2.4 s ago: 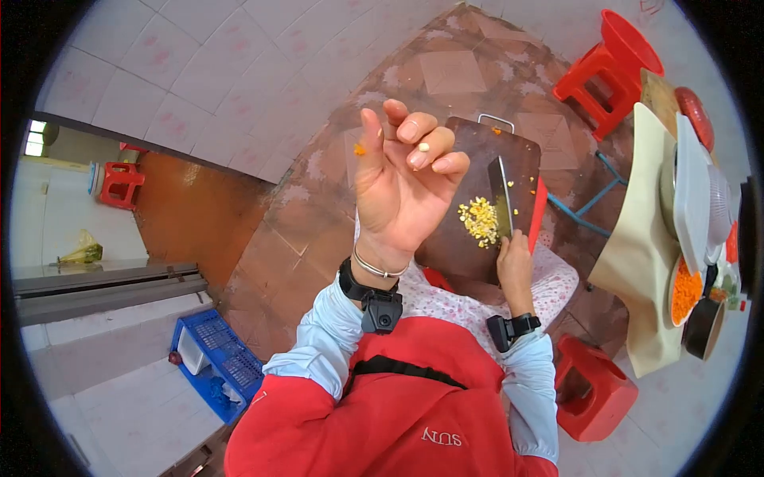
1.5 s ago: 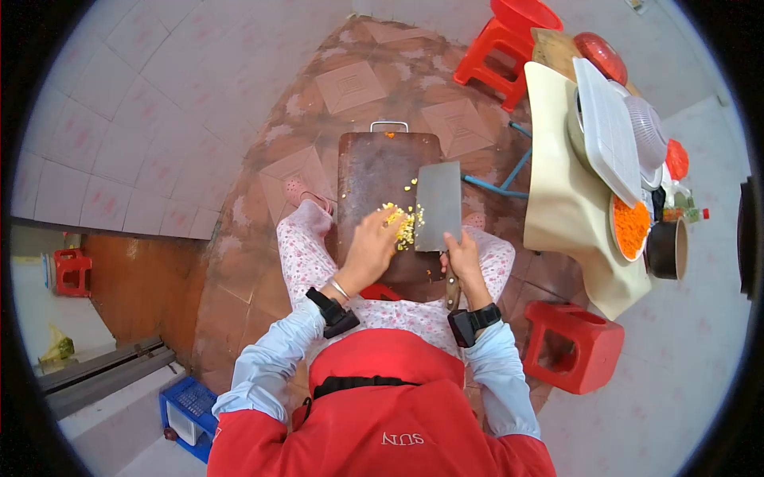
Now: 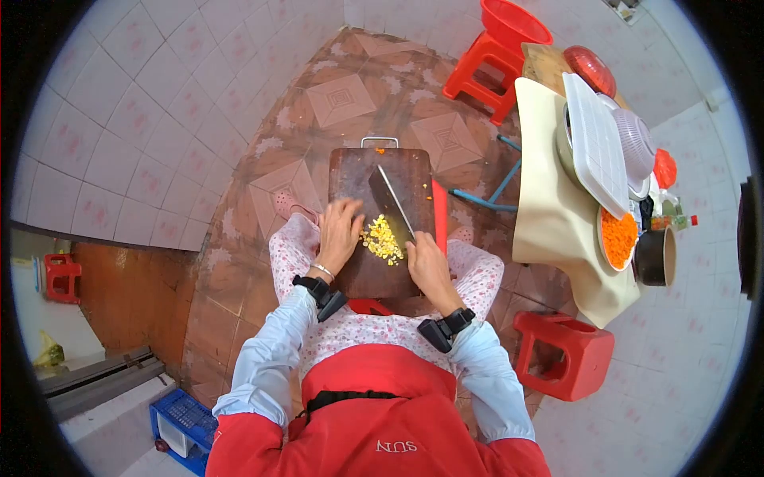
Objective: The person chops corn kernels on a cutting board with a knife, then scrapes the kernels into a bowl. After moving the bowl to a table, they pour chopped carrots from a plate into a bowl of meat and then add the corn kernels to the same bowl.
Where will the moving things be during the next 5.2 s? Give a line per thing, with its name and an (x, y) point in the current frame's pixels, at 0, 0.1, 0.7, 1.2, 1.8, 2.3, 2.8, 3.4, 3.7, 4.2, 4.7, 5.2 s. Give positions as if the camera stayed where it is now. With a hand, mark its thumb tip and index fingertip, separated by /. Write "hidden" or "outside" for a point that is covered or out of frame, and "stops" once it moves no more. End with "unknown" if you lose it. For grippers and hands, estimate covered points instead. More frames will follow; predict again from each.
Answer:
steel cleaver with wooden handle: (393, 207) (390, 207) (396, 225) (394, 228) (389, 233) (384, 244) (388, 247) (395, 243) (393, 245) (397, 223) (400, 216) (402, 229)
left hand: (362, 225)/(360, 209) (365, 200)/(362, 176) (371, 205)/(368, 198) (360, 217)/(353, 210) (352, 223)/(347, 217) (343, 236)/(339, 230) (350, 242)/(345, 237) (358, 236)/(355, 231) (356, 238)/(352, 233) (360, 216)/(355, 211) (365, 206)/(359, 201) (366, 220)/(362, 213)
right hand: (409, 244)/(416, 242) (406, 242)/(413, 239) (410, 250)/(421, 242) (411, 242)/(428, 239) (411, 246)/(427, 242) (407, 258)/(421, 252) (409, 256)/(423, 250) (418, 255)/(432, 249) (414, 252)/(428, 245) (416, 237)/(432, 229) (416, 229)/(431, 223) (418, 243)/(433, 238)

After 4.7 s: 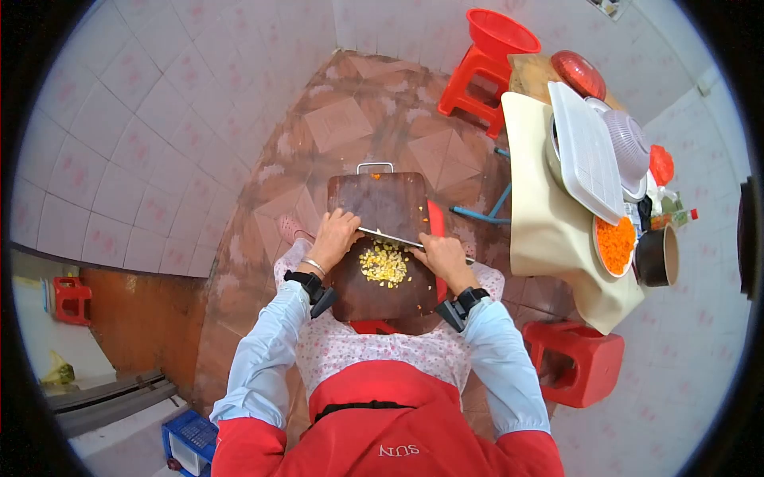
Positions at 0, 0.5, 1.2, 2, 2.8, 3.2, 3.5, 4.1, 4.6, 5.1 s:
steel cleaver with wooden handle: (395, 240) (398, 252) (387, 263) (390, 268) (400, 242) (410, 212) (406, 229) (402, 275) (405, 269) (410, 264)
left hand: (361, 232)/(355, 227) (363, 245)/(358, 238) (354, 255)/(349, 249) (356, 262)/(353, 256) (364, 233)/(363, 227) (374, 206)/(373, 201) (374, 220)/(374, 215) (367, 257)/(364, 251) (378, 246)/(378, 241) (385, 241)/(384, 237)
right hand: (411, 251)/(426, 244) (414, 264)/(429, 259) (406, 274)/(419, 268) (409, 280)/(423, 274) (417, 257)/(430, 250) (431, 224)/(441, 216) (428, 249)/(439, 241) (426, 303)/(437, 290) stops

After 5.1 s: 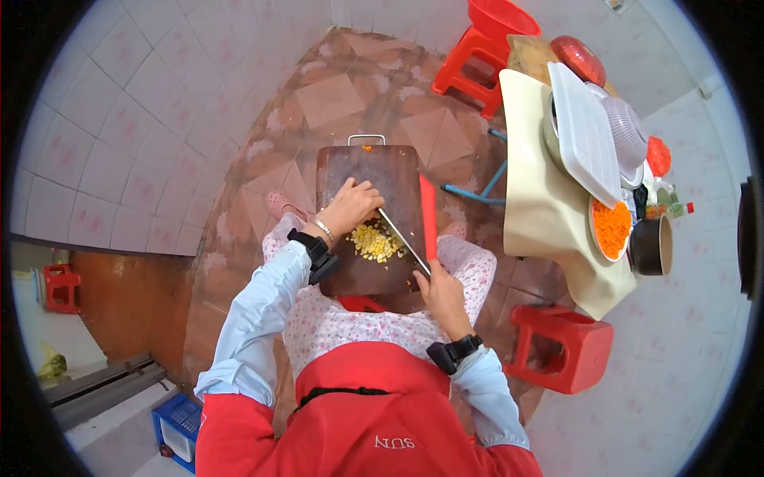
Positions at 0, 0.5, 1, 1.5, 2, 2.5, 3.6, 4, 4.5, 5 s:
steel cleaver with wooden handle: (401, 238) (392, 240) (391, 239) (394, 241) (406, 222) (423, 248) (374, 236) (384, 234) (382, 230) (431, 234)
pile of chopped corn kernels: (375, 241) (375, 241) (375, 241) (375, 241) (364, 234) (373, 241) (361, 223) (376, 222) (396, 222) (419, 222)
left hand: (375, 214)/(374, 209) (368, 216)/(366, 212) (369, 218)/(368, 213) (363, 220)/(375, 200) (377, 280)/(401, 257) (355, 243)/(349, 217) (369, 228)/(356, 207) (379, 227)/(377, 208) (376, 224)/(375, 206) (427, 231)/(431, 208)
right hand: (417, 274)/(430, 269) (411, 274)/(425, 273) (412, 274)/(425, 273) (409, 275)/(422, 270) (409, 272)/(411, 279) (431, 292)/(432, 298) (381, 276)/(383, 286) (389, 274)/(388, 283) (385, 265)/(388, 275) (423, 288)/(425, 292)

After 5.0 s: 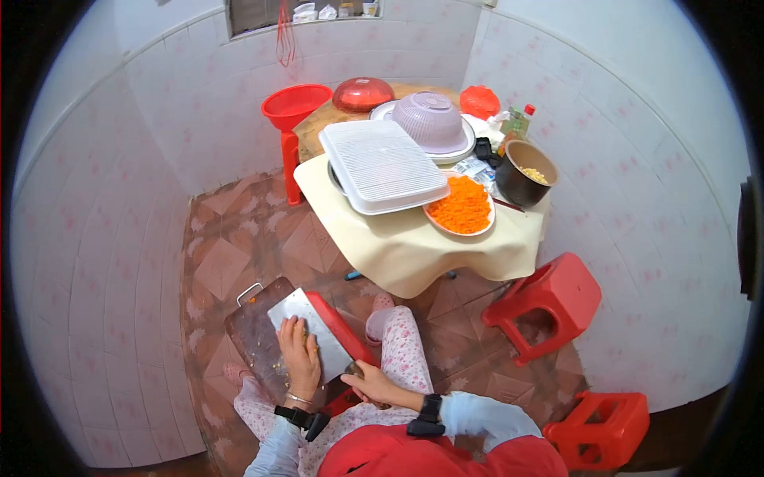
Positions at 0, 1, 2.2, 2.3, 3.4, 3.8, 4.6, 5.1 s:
steel cleaver with wooden handle: (316, 337) (510, 205) (437, 292) (364, 335) (321, 364) stops
pile of chopped corn kernels: (303, 335) hidden (462, 195) stops
left hand: (310, 339)/(300, 322) (485, 188)/(484, 184) (373, 167)/(375, 158) (313, 191)/(315, 183) (349, 200)/(348, 203) (356, 192)/(361, 197) (350, 173)/(337, 171) (356, 157)/(350, 169)
right hand: (341, 378)/(350, 379) (501, 249)/(498, 257) (463, 356)/(463, 348) (410, 376)/(411, 370) (494, 245)/(488, 244) (488, 199)/(483, 213) stops

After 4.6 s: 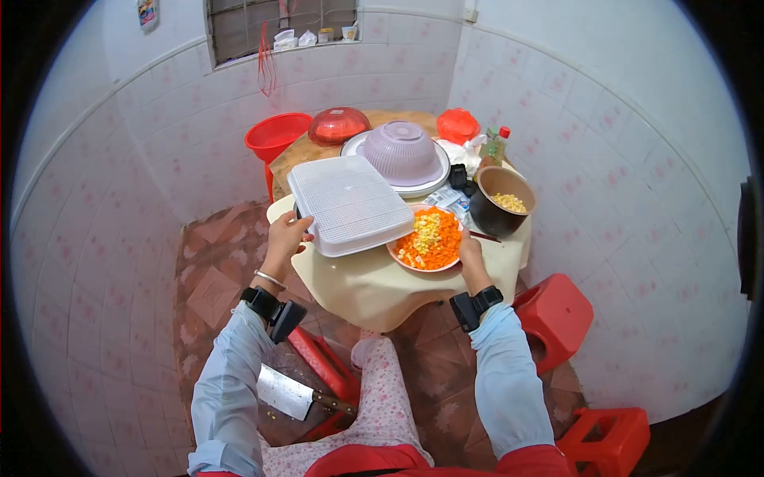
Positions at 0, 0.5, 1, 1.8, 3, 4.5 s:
white shallow bowl for diced carrots: (426, 238) (428, 240) (429, 239) (431, 237) (355, 171) (362, 173)
white perforated plastic tray: (350, 203) (353, 199) (354, 194) (310, 165) (258, 198) (276, 181)
left hand: (311, 217)/(300, 214) (318, 198)/(315, 210) (303, 189)/(315, 186) (271, 173)/(286, 167) (217, 218)/(233, 205) (247, 206)/(264, 195)
right hand: (465, 227)/(459, 241) (465, 230)/(457, 241) (467, 232)/(457, 241) (473, 229)/(463, 235) (378, 153)/(387, 148) (387, 152)/(389, 145)

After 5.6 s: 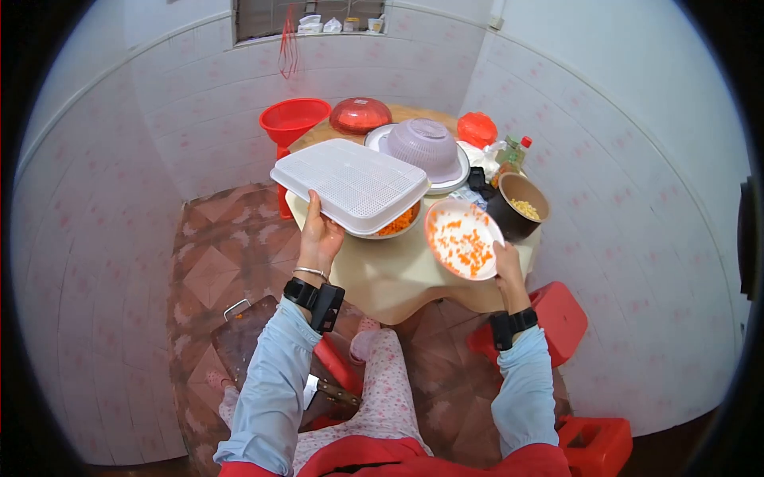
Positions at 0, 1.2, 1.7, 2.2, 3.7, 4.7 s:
white shallow bowl for diced carrots: (463, 240) (449, 249) stops
white perforated plastic tray: (350, 184) (360, 198) stops
dark metal pot of corn kernels: (518, 206) (518, 206) (516, 209) (520, 214) (292, 359) (296, 342)
left hand: (310, 190)/(324, 184) (320, 210)/(323, 215) (312, 217)/(313, 210) (448, 232)/(451, 227) (307, 372)/(287, 354) (285, 336)/(286, 336)
right hand: (495, 241)/(488, 240) (546, 228)/(550, 226) (540, 206)/(543, 216) (540, 224)/(543, 217) (304, 342)/(299, 330) (310, 327)/(307, 318)

